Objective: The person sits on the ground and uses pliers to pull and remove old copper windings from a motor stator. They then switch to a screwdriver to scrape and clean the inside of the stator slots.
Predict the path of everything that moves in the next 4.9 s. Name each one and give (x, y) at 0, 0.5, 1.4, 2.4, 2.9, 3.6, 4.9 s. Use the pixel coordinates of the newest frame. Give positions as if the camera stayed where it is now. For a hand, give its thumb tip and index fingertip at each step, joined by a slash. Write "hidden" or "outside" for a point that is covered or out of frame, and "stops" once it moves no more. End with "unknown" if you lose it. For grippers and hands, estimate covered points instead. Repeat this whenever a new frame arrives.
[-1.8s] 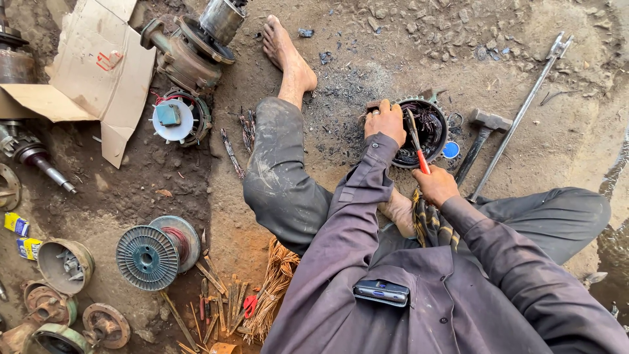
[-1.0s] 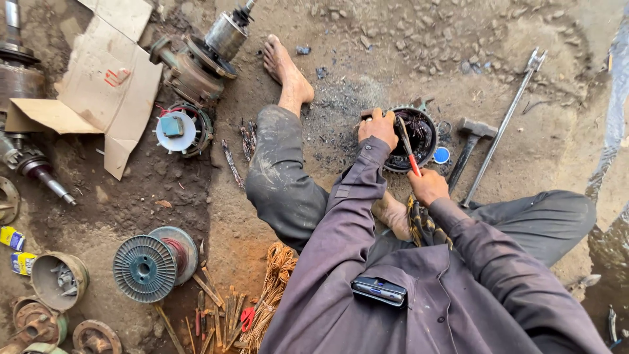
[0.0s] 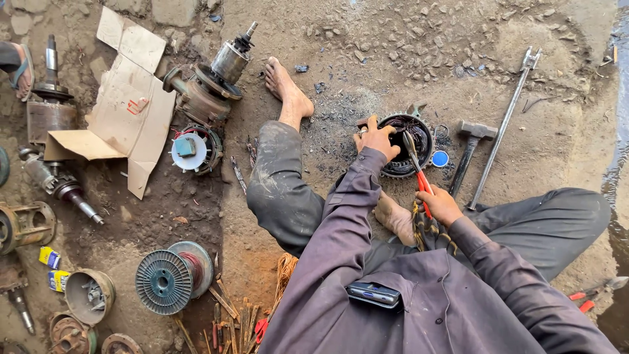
red-handled long-nose pliers: (420, 173) (420, 183) (414, 176) (409, 163) (411, 165) (461, 201) (485, 197)
motor stator with copper windings: (401, 146) (404, 144) (404, 145) (405, 143) (402, 145) (410, 144) (417, 143)
left hand: (396, 151)/(394, 132) (397, 150)/(402, 139) (392, 146)/(394, 131) (386, 146)/(387, 131) (387, 153)/(388, 131) (424, 145)/(402, 137) (409, 130)/(389, 96)
right hand: (417, 191)/(415, 191) (421, 206)/(420, 206) (414, 197)/(413, 200) (409, 181)/(412, 186) (410, 186)/(412, 189) (463, 233)/(472, 218) (480, 223)/(479, 215)

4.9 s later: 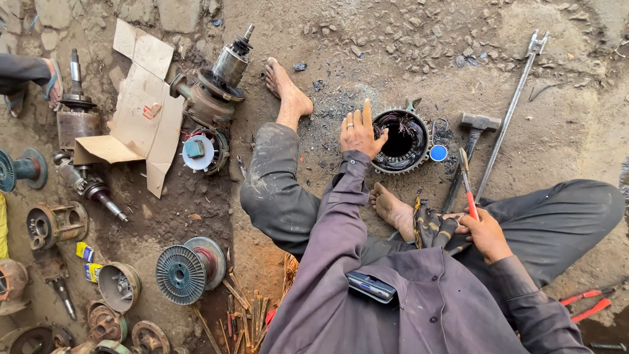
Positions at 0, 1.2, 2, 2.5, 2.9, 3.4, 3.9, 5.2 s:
red-handled long-nose pliers: (469, 191) (467, 186) (500, 210) (491, 182) (490, 205) (484, 226) (521, 231) (513, 182)
motor stator with copper windings: (397, 140) (399, 139) (421, 153) stops
left hand: (387, 128)/(363, 96) (413, 126)/(416, 90) (401, 246)/(398, 234) (427, 217)/(425, 207) (417, 232)/(416, 221) (432, 231)/(433, 221) (453, 250)/(449, 240) (435, 211)/(426, 192)
right hand: (462, 217)/(464, 209) (460, 213)/(461, 210) (481, 222)/(487, 224) (473, 198)/(493, 188) (465, 218)/(495, 198) (483, 233)/(485, 230) (534, 245)/(534, 241) (516, 197)/(519, 199)

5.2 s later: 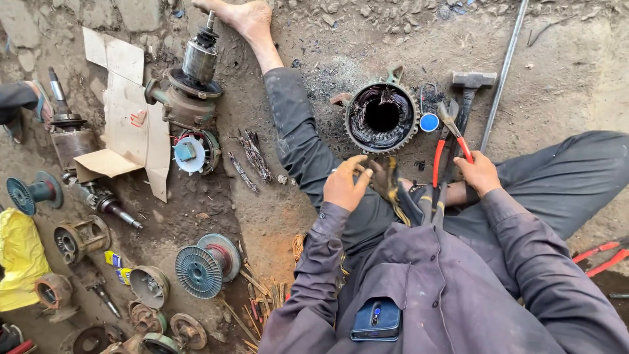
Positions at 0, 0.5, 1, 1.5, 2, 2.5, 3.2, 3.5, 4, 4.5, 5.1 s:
motor stator with copper windings: (381, 117) (381, 117) (381, 117) (381, 117) (381, 117) (381, 117) (381, 117) (381, 117) (381, 117) (381, 117) (399, 104)
green-handled screwdriver: hidden hidden hidden hidden outside outside outside outside outside (491, 145) (480, 149)
left hand: (370, 172)/(364, 158) (360, 157)/(354, 144) (334, 128)/(323, 115) (350, 123)/(337, 113) (326, 86)/(314, 77) (288, 23)/(273, 12) outside outside (356, 119)/(343, 110) (356, 151)/(347, 136) (359, 140)/(348, 125)
right hand: (450, 151)/(458, 153) (452, 148)/(463, 138) outside outside outside outside outside outside outside (483, 152)/(481, 160) (444, 154)/(453, 143)

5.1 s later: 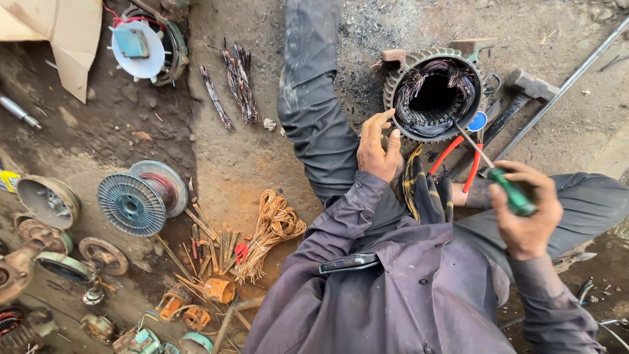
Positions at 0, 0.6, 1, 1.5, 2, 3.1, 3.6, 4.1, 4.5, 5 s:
motor stator with copper windings: (433, 95) (432, 95) (432, 97) (431, 97) (432, 96) (437, 108) (430, 109) (430, 105) (430, 105) (435, 94)
green-handled screwdriver: (491, 169) (496, 153) (499, 155) (486, 153) (484, 156) (467, 152) (454, 149) (550, 158) (487, 143) (510, 58)
left hand: (396, 132)/(390, 110) (396, 132)/(390, 111) (396, 132)/(390, 111) (396, 133)/(390, 111) (396, 131)/(391, 109) (437, 143)/(458, 86) (428, 134)/(450, 86) (376, 111)/(361, 86) (390, 85)/(373, 61) (426, 24)/(430, 11)
right hand: (493, 187)/(507, 179) (505, 172)/(515, 160) (502, 169)/(523, 177) (492, 165)/(507, 170) (488, 169)/(499, 167) (478, 181)/(492, 180) (479, 180)/(483, 181) (563, 221)/(572, 194) (482, 167)/(487, 158) (508, 75)/(527, 65)

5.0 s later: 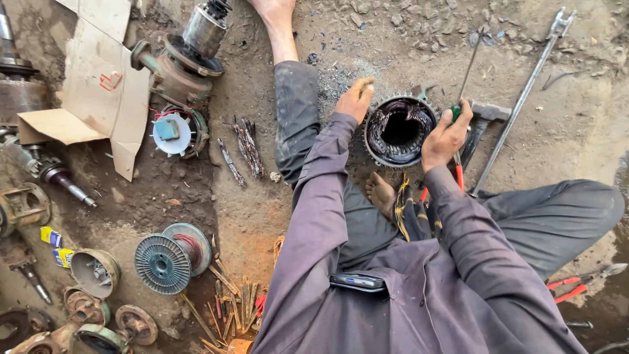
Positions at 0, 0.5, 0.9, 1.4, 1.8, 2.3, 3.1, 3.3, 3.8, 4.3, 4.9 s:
motor stator with copper windings: (399, 131) (408, 138) (411, 155) (401, 160) (400, 160) (406, 157) (408, 157) stops
green-handled screwdriver: (462, 93) (451, 85) (469, 121) (434, 228) (434, 233) (445, 231) (464, 221) (469, 214) (489, 212) (459, 217) (480, 204)
left hand: (376, 80)/(378, 71) (362, 113)/(370, 100) (360, 151)/(355, 136) (371, 170)/(363, 153) (370, 170)/(362, 153) (411, 183)/(412, 174) (422, 183)/(419, 179) (423, 183)/(422, 172) (490, 233)/(499, 204) (487, 241)/(498, 234) (507, 212)/(516, 202)
right hand: (451, 105)/(465, 95) (448, 101)/(456, 85) (464, 139)/(471, 127) (440, 245)/(439, 224) (438, 243)/(436, 228) (450, 246)/(445, 237) (471, 226)/(461, 217) (480, 222)/(469, 217) (554, 185)/(532, 188) (526, 229)/(513, 210) (564, 199)/(537, 180)

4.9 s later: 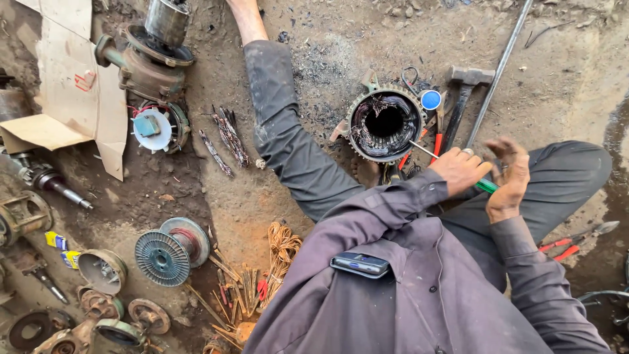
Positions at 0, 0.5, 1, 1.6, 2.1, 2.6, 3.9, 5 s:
motor stator with copper windings: (384, 124) (384, 124) (386, 127) (386, 125) (385, 129) (384, 133) (382, 129) (377, 140)
green-handled screwdriver: (455, 169) (407, 148) (420, 146) (412, 150) (437, 192) (424, 207) (469, 213) (419, 207)
left hand: (480, 175)/(489, 165) (357, 154)/(357, 142) (389, 157)/(389, 144) (392, 154)/(390, 142) (385, 160)/(385, 152) (383, 161)/(383, 155) (416, 167)/(415, 157) (340, 154)/(340, 146)
right hand: (531, 157)/(508, 140) (431, 114)/(402, 125) (444, 109)/(421, 116) (416, 163)/(424, 152) (452, 206)/(454, 194) (430, 226)/(436, 215) (483, 231)/(483, 214) (421, 222)/(430, 225)

